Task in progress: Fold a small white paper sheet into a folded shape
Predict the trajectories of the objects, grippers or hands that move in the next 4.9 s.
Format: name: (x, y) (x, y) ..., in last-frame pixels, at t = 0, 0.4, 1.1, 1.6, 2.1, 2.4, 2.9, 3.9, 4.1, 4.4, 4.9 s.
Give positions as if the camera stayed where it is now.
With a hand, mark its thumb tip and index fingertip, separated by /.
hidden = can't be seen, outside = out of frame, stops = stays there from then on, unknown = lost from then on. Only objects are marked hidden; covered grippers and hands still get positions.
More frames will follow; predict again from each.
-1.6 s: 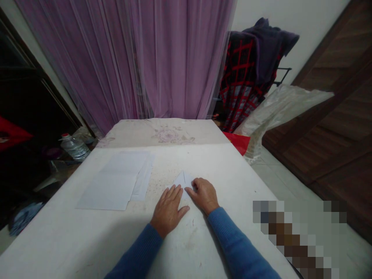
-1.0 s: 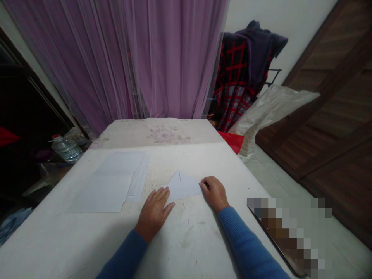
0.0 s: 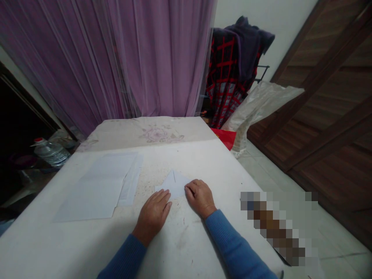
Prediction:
small folded white paper: (174, 186) (174, 187) (171, 186) (162, 183) (163, 184) (167, 183) (164, 182) (164, 182) (165, 182) stops
left hand: (170, 203)/(172, 195) (157, 197)/(157, 190) (158, 199)/(157, 186) (165, 203)/(165, 190) (160, 205)/(158, 193) (160, 203)/(158, 190) (158, 196)/(161, 187) (156, 186)/(155, 188) (154, 186)/(154, 188) (152, 186)/(154, 187) (142, 191)/(152, 185)
right hand: (187, 187)/(185, 190) (195, 182)/(195, 177) (183, 185)/(182, 179) (176, 177)/(174, 174) (186, 180)/(185, 175) (186, 184)/(186, 177) (172, 184)/(168, 182) (169, 184)/(169, 185) (173, 183)/(172, 185) (180, 182)/(180, 183) (188, 178)/(185, 177)

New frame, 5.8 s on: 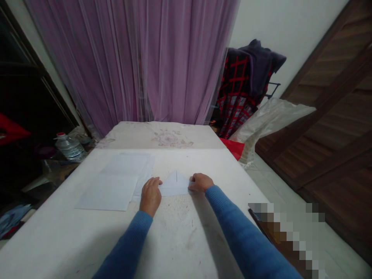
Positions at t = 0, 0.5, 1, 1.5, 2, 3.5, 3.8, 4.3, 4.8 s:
small folded white paper: (176, 184) (191, 174) (183, 191) (175, 185) (178, 184) stops
left hand: (154, 189)/(162, 184) (157, 186)/(161, 178) (157, 186)/(162, 179) (173, 195)/(172, 184) (164, 193)/(169, 190) (159, 190)/(161, 191) (160, 188)/(159, 191) stops
right hand: (192, 188)/(192, 185) (203, 169)/(202, 169) (167, 200)/(166, 199) (181, 188)/(177, 183) (191, 193)/(188, 189) (196, 187)/(196, 190) stops

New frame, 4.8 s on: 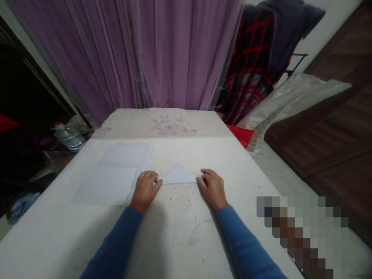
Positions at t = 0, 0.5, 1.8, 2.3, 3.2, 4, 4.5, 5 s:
left hand: (161, 180)/(158, 185) (160, 180)/(158, 185) (159, 181)/(158, 179) (158, 180)/(167, 178) (165, 182)/(179, 182) (160, 183)/(172, 179) (149, 185)/(162, 179) (178, 193)/(179, 188)
right hand: (199, 177)/(200, 183) (199, 178)/(200, 182) (200, 179)/(201, 177) (197, 179)/(192, 178) (185, 179)/(192, 178) (193, 180)/(197, 178) (200, 179)/(202, 179) (200, 179)/(202, 179)

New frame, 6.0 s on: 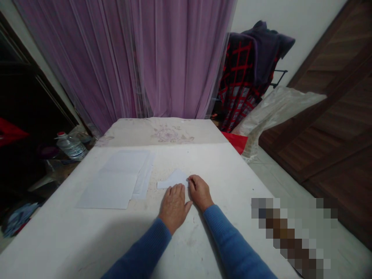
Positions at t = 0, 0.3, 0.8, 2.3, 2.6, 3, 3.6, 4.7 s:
small folded white paper: (177, 180) (176, 180) (176, 180) (173, 179) (173, 178) (173, 173) (170, 177) (179, 193)
left hand: (191, 200)/(185, 186) (181, 201)/(175, 188) (174, 201)/(168, 188) (164, 186)/(164, 184) (165, 185)/(164, 183) (161, 181)/(153, 173) (170, 175)/(172, 179) (168, 170)/(168, 173)
right hand: (192, 182)/(188, 181) (189, 183)/(187, 182) (179, 185)/(186, 182) (178, 188)/(181, 185) (179, 185)/(179, 186) (179, 178)/(180, 179) (175, 184)/(176, 186) (174, 173)/(169, 172)

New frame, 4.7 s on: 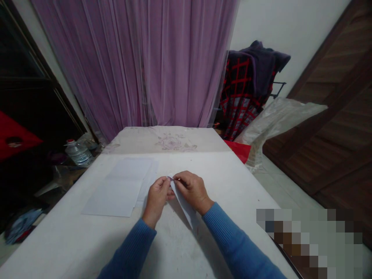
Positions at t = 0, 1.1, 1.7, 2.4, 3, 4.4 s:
small folded white paper: (183, 201) (181, 200) (185, 187) (188, 198) (198, 195) (202, 190)
left hand: (173, 178)/(172, 181) (173, 179)/(171, 182) (172, 189)/(171, 189) (182, 188)/(180, 183) (189, 179)/(187, 175) (193, 174)/(191, 175)
right hand: (178, 181)/(173, 180) (176, 196)/(176, 184) (188, 195)/(188, 185) (181, 198)/(182, 182) (191, 192)/(188, 176) (198, 183)/(196, 182)

